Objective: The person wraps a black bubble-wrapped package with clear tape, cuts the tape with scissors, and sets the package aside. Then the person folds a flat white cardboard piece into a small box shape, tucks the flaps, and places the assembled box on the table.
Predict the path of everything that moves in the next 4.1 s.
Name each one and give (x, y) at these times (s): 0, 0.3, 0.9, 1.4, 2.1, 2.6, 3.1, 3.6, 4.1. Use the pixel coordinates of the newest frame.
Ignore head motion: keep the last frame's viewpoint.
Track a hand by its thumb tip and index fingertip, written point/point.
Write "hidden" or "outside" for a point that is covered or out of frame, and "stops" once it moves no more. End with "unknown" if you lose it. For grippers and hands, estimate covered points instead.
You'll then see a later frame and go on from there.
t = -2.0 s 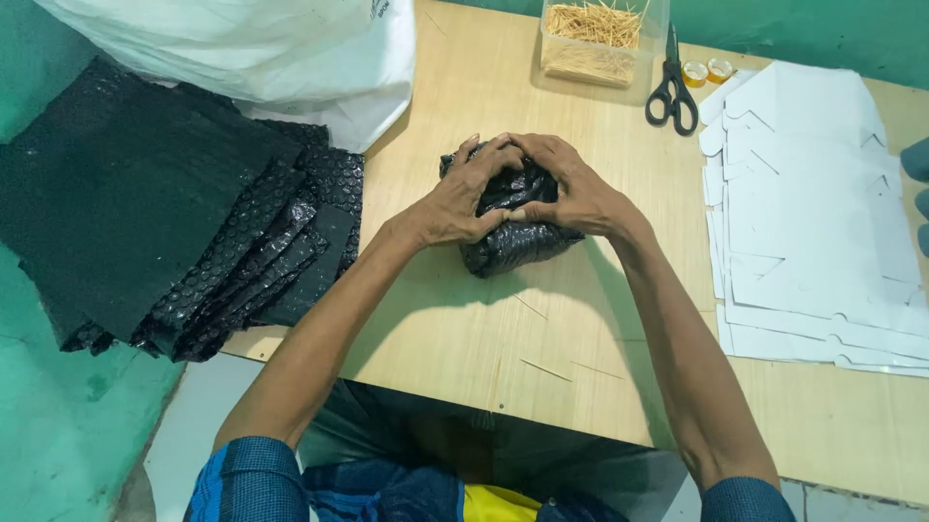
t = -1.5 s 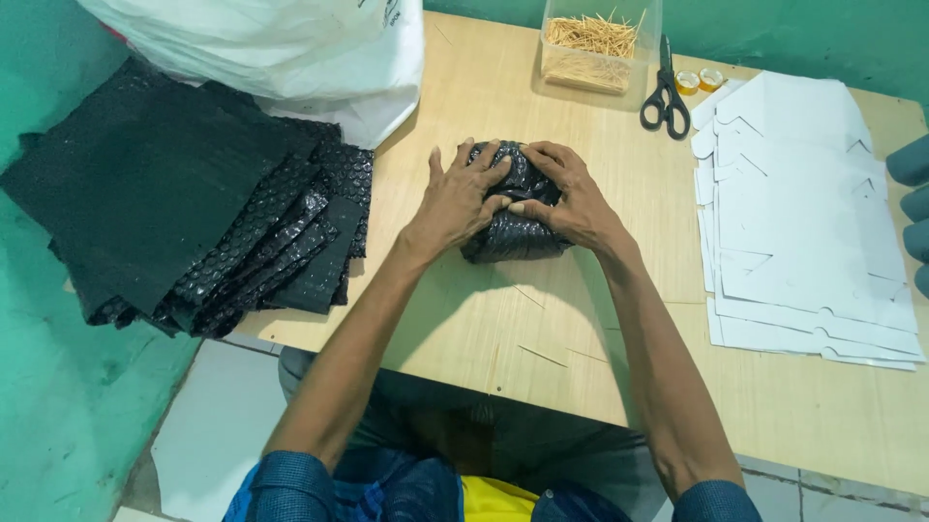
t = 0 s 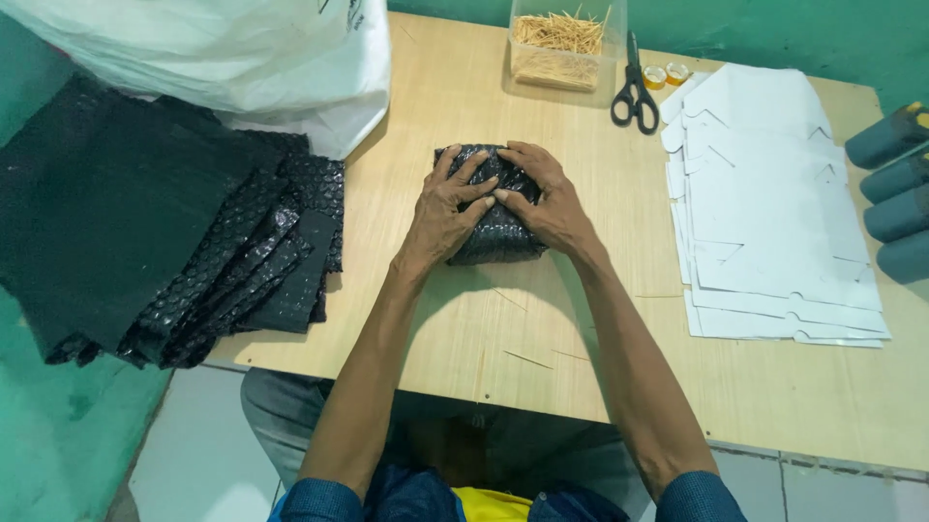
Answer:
small clear tape roll with yellow core: (655, 77) (655, 77) (655, 77) (655, 77) (647, 82) (645, 63) (504, 159) (505, 174) (494, 189)
left hand: (494, 199)/(499, 179) (493, 200)/(499, 182) (490, 200)/(496, 184) (491, 196)/(499, 180) (487, 199)/(496, 182) (492, 205)/(499, 190) (486, 206)/(492, 188) (479, 198)/(472, 163) (476, 204)/(478, 181)
right hand: (493, 197)/(498, 152) (496, 195)/(495, 159) (505, 178)/(499, 161) (677, 91)/(681, 77) (653, 92)/(652, 73) (648, 74)/(658, 52) (513, 161)/(518, 129) (510, 164)/(506, 152) (500, 177)/(489, 167)

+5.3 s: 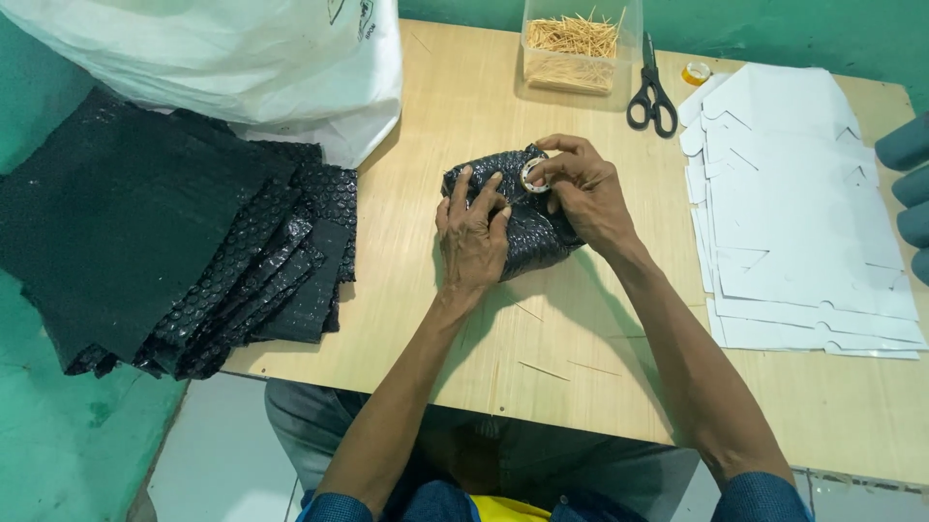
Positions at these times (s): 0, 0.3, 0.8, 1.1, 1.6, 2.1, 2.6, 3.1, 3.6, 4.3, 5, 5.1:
small clear tape roll with yellow core: (537, 174) (536, 174) (537, 174) (535, 177) (529, 195) (543, 181) (523, 169) (522, 177) (525, 185) (537, 214) (534, 228) (537, 229)
left hand: (505, 208)/(506, 186) (504, 209)/(503, 180) (505, 210)/(500, 173) (506, 208)/(503, 176) (507, 209)/(509, 195) (500, 202)/(478, 162) (509, 208)/(485, 159) (506, 218)/(498, 174) (507, 211)/(506, 183) (507, 205)/(509, 188) stops
right hand: (548, 177)/(528, 170) (532, 195)/(523, 165) (536, 199)/(518, 201) (536, 200)/(517, 202) (538, 196)/(526, 186) (538, 182)/(535, 160) (518, 168)/(521, 153) (512, 180)/(516, 164) (524, 171)/(517, 166) (529, 217)/(518, 197) (535, 232)/(513, 216) (539, 231)/(517, 208)

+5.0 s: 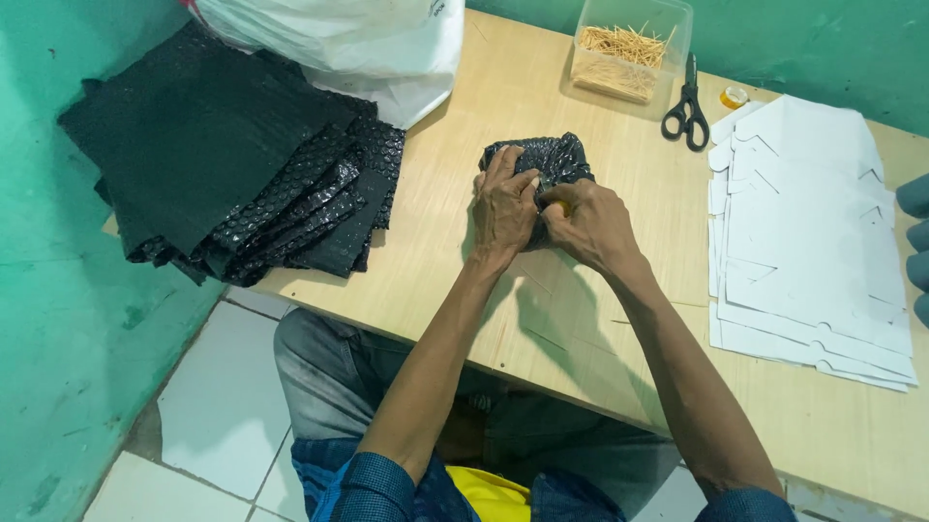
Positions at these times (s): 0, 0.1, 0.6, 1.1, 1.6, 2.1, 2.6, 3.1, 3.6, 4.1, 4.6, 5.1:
small clear tape roll with yellow core: (557, 209) (561, 210) (570, 214) (560, 213) (567, 212) (560, 206) (553, 203) (550, 213) (558, 212) (560, 199) (554, 185) (556, 181)
left hand: (537, 181)/(539, 172) (538, 180)/(539, 173) (537, 178)/(539, 171) (541, 179)/(540, 170) (538, 184)/(538, 175) (539, 187)/(541, 177) (539, 184)/(542, 176) (541, 186)/(543, 177) (542, 181)/(544, 172) (528, 166)/(543, 152) (550, 184)/(548, 157) (551, 191)/(549, 162)
right hand: (558, 211)/(540, 195) (562, 211)/(545, 188) (566, 211)/(547, 191) (558, 219)/(547, 209) (554, 217)/(545, 200) (554, 217)/(542, 204) (555, 214)/(545, 206) (550, 217)/(545, 210) (544, 211)/(550, 193) (544, 225)/(569, 189) (547, 213)/(564, 182) (562, 184)/(563, 173)

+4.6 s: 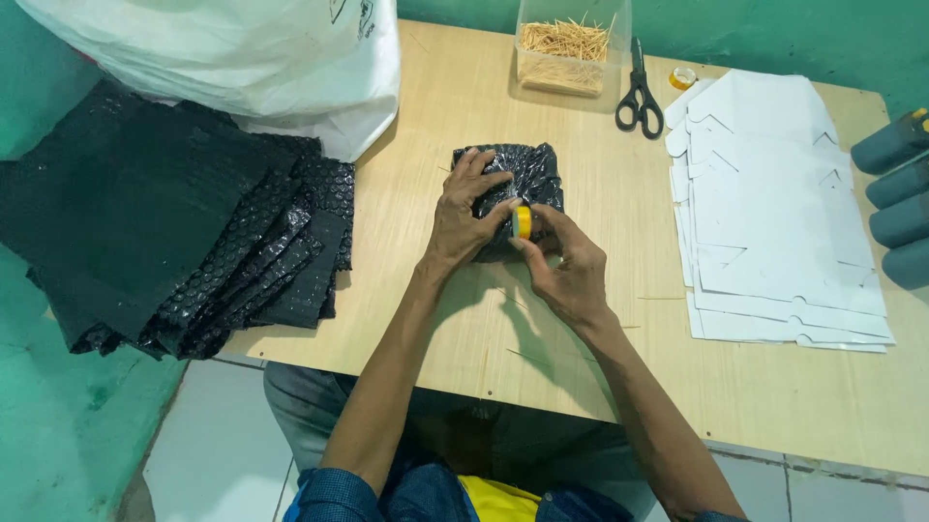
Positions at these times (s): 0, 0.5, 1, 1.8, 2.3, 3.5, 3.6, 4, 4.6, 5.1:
small clear tape roll with yellow core: (521, 222) (523, 215) (515, 180) (510, 213) (509, 208) (503, 202) (503, 202) (503, 202) (501, 204) (492, 190)
black-handled scissors: (639, 93) (639, 93) (639, 93) (639, 93) (640, 87) (643, 112) (642, 115) (664, 111) (641, 196) (579, 240)
left hand: (518, 202)/(512, 174) (520, 208)/(514, 178) (517, 209)/(511, 174) (499, 190)/(514, 170) (495, 182)/(511, 166) (489, 193)/(517, 162) (490, 190)/(516, 156) (489, 178)/(506, 137) (503, 224)/(508, 198) (489, 212)/(495, 198)
right hand: (520, 239)/(532, 205) (531, 206)/(529, 193) (513, 154)/(519, 158) (614, 137)/(607, 133) (639, 116)/(644, 128) (630, 140)/(642, 151) (638, 137)/(641, 148) (662, 129)/(651, 138) (619, 253)/(626, 251) (614, 282)/(645, 256)

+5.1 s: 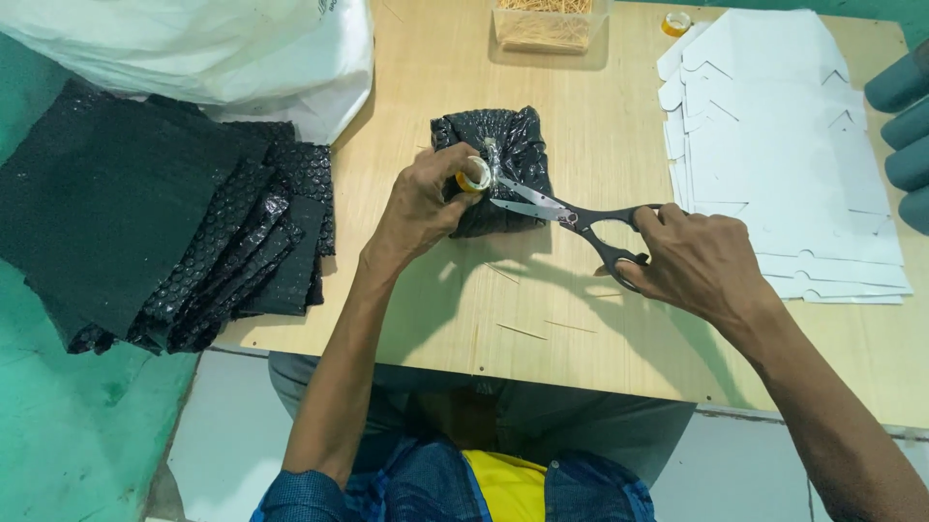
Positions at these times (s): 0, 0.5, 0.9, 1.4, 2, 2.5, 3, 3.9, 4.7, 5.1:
small clear tape roll with yellow core: (473, 174) (481, 180) (488, 183) (458, 159) (617, 198) (620, 166) (614, 177) stops
black-handled scissors: (576, 219) (559, 202) (557, 197) (642, 147) (689, 135) (657, 151) (649, 156) (649, 168) stops
left hand: (476, 197)/(480, 181) (484, 200)/(484, 191) (488, 202)/(486, 194) (477, 182)/(455, 159) (631, 219)/(619, 203) (626, 180)/(616, 164) (597, 193)/(598, 189) (492, 168)/(455, 115) (519, 211)/(494, 148) (498, 250)/(497, 166)
right hand: (615, 262)/(648, 232) (591, 243)/(630, 212) (587, 237)/(624, 217) (633, 202)/(672, 216) (679, 180)/(700, 188) (658, 183)/(678, 187) (664, 179)/(682, 185) (480, 148)/(491, 108) (480, 148)/(490, 115) (496, 145)/(496, 114)

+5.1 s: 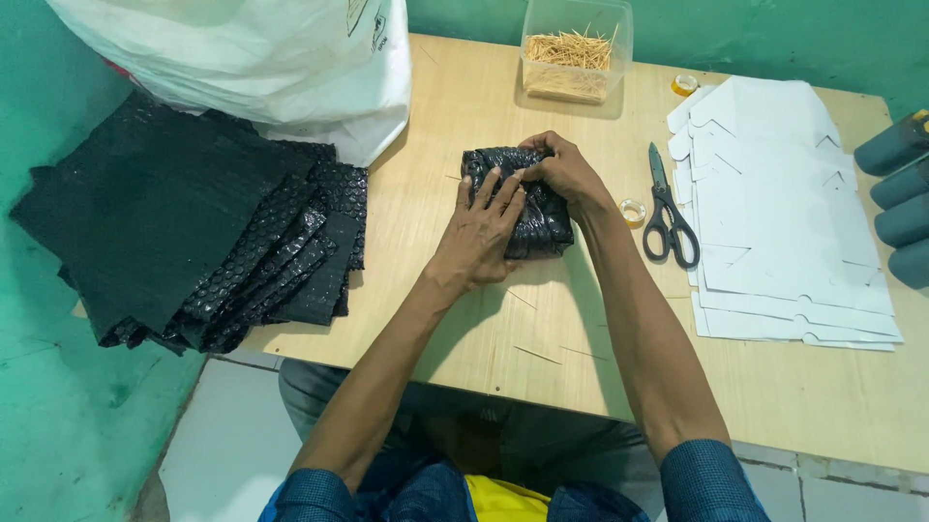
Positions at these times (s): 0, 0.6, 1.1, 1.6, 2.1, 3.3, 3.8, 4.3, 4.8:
black bubble-wrapped package: (517, 202) (510, 189) (489, 163) (486, 164) (480, 156) (479, 155) (459, 107) (460, 63) (459, 37)
left hand: (517, 272)/(523, 193) (506, 222)/(499, 168) (434, 157)/(452, 145) (430, 158)/(447, 149) (415, 149)/(456, 138) (476, 183)/(425, 161) (450, 148)/(447, 125) (453, 128)/(452, 79) (447, 98)/(449, 52)
right hand: (521, 174)/(523, 147) (589, 118)/(534, 128) (548, 168)/(525, 133) (583, 154)/(544, 138) (508, 161)/(526, 141) (495, 187)/(544, 141) (474, 147)/(495, 106) (473, 100)/(492, 59) (468, 69)/(489, 32)

